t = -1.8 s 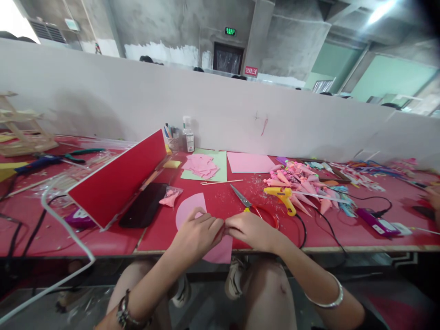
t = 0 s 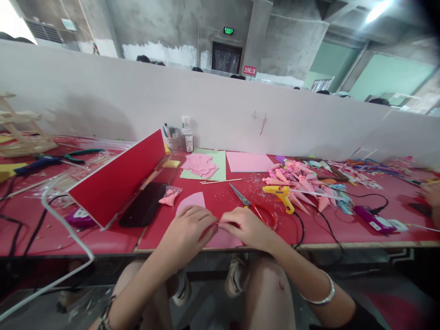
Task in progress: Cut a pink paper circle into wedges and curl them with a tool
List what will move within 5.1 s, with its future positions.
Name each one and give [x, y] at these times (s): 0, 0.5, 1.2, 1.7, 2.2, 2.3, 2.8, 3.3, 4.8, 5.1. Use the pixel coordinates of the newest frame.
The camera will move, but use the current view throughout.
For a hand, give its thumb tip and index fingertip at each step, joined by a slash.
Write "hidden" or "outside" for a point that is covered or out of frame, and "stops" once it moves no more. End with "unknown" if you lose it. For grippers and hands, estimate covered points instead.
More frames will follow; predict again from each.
pink paper wedge: [223, 237] [232, 225] [227, 229] [214, 211] [217, 216] [216, 217] [218, 222] [222, 223] [231, 222] [210, 225]
pink paper wedge: hidden hidden hidden hidden hidden hidden hidden hidden [207, 229] [195, 229]
left hand: [215, 225]/[213, 230] [193, 216]/[193, 222] [211, 232]/[223, 204] [207, 215]/[212, 213] [207, 217]/[210, 210] [203, 217]/[206, 215] [198, 223]/[206, 214] [206, 224]/[211, 214] [204, 245]/[202, 215] [196, 248]/[193, 216]
right hand: [220, 226]/[225, 233] [238, 209]/[245, 220] [231, 205]/[227, 212] [225, 209]/[224, 208] [228, 210]/[225, 200] [232, 208]/[227, 200] [230, 205]/[226, 201] [232, 215]/[228, 207] [242, 218]/[239, 212] [218, 219]/[215, 213]

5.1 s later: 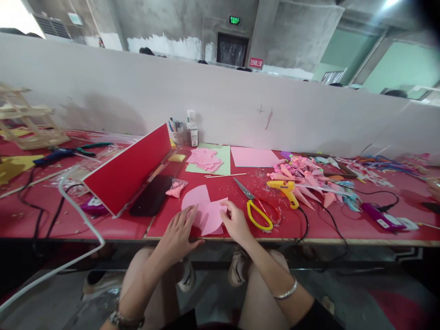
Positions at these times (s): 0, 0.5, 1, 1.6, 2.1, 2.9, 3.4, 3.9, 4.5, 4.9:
pink paper wedge: [214, 216] [215, 233] [216, 212] [199, 193] [194, 209] [192, 197] stops
pink paper wedge: [200, 220] [203, 230] [196, 217] [186, 201] [182, 201] [175, 201] stops
pink paper wedge: [196, 198] [196, 198] [196, 198] [208, 212] [237, 211] [219, 212] [220, 204] [218, 190] [218, 197] [221, 198]
left hand: [201, 238]/[198, 208] [203, 238]/[213, 226] [207, 217]/[211, 216] [186, 197]/[194, 203] [187, 224]/[199, 219] [212, 201]/[217, 209] [222, 197]/[220, 206] [219, 189]/[216, 199] [220, 195]/[218, 206] [222, 196]/[218, 207]
right hand: [222, 211]/[220, 205] [221, 223]/[222, 210] [236, 203]/[232, 199] [220, 215]/[219, 215] [249, 203]/[248, 208] [225, 202]/[226, 205] [225, 193]/[227, 192] [227, 186]/[222, 186] [228, 191]/[223, 192] [229, 192]/[224, 192]

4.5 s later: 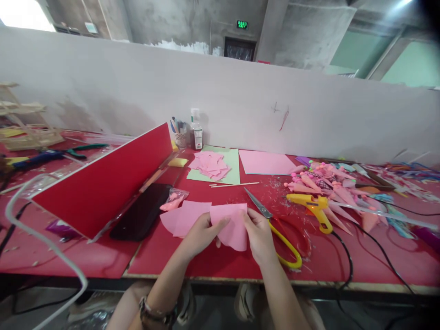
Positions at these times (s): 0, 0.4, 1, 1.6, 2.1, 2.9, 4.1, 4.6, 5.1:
pink paper wedge: [230, 225] [234, 226] [241, 227] [242, 228] [242, 233] [233, 232] [227, 243] [232, 248] [238, 235]
left hand: [231, 218]/[228, 232] [234, 218]/[228, 234] [242, 220]/[239, 234] [244, 222]/[242, 235] [243, 224]/[237, 244] [232, 221]/[227, 239] [223, 224]/[224, 213] [236, 225]/[226, 238] [227, 215]/[223, 228]
right hand: [242, 211]/[234, 210] [243, 212]/[235, 211] [250, 212]/[247, 224] [251, 211]/[247, 224] [255, 211]/[255, 229] [244, 217]/[248, 236] [239, 234]/[253, 248] [242, 226]/[240, 230] [256, 216]/[251, 221]

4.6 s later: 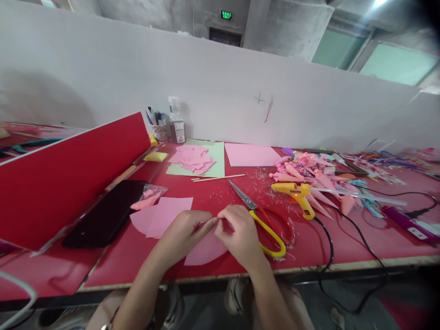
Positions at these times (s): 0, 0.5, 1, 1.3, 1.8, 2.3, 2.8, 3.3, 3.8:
pink paper wedge: [206, 246] [212, 230] [210, 244] [225, 225] [210, 244] [209, 241] [210, 231] [221, 213] [225, 200]
left hand: [215, 220]/[204, 235] [203, 210]/[199, 225] [208, 215]/[210, 219] [181, 203]/[187, 208] [216, 218]/[211, 230] [214, 218]/[212, 226] [209, 215]/[207, 221] [197, 202]/[199, 208] [218, 217]/[217, 229]
right hand: [222, 220]/[219, 225] [235, 208]/[231, 214] [223, 215]/[224, 229] [245, 205]/[246, 219] [227, 219]/[220, 219] [226, 220]/[220, 222] [244, 208]/[239, 210] [241, 205]/[238, 212] [238, 207]/[243, 192]

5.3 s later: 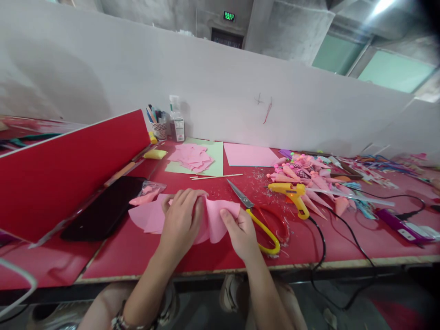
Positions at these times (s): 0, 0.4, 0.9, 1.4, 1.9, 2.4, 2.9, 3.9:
pink paper wedge: [214, 220] [219, 219] [221, 220] [221, 213] [246, 202] [243, 200] [209, 203] [209, 203]
pink paper wedge: hidden hidden hidden [191, 226] [203, 214] [188, 200] [182, 210] [156, 209]
scissors with yellow and red handles: [252, 208] [252, 208] [252, 208] [252, 208] [252, 208] [252, 208] [251, 209] [219, 198]
left hand: [200, 202]/[208, 198] [199, 197]/[191, 215] [200, 199]/[192, 217] [195, 197]/[193, 208] [189, 203]/[185, 212] [174, 196]/[173, 200] [195, 214]/[197, 200] [207, 218]/[216, 197]
right hand: [222, 209]/[213, 212] [230, 203]/[227, 220] [235, 201]/[236, 220] [238, 201]/[237, 218] [267, 196]/[259, 209] [259, 196]/[254, 205] [261, 223]/[264, 215] [228, 216]/[231, 207]

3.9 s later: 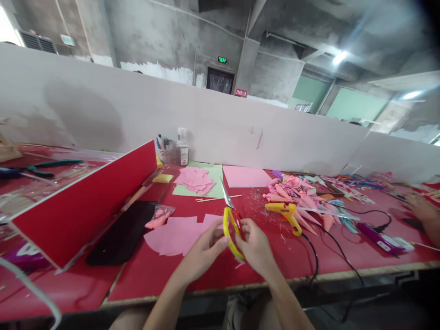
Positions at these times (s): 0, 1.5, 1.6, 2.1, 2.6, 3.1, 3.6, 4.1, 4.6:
scissors with yellow and red handles: [232, 217] [210, 213] stops
left hand: [224, 234]/[227, 217] [201, 223]/[204, 214] stops
right hand: [236, 233]/[238, 225] [231, 183]/[235, 181] [232, 181]/[235, 180] [231, 181]/[235, 179] [230, 182]/[233, 180] stops

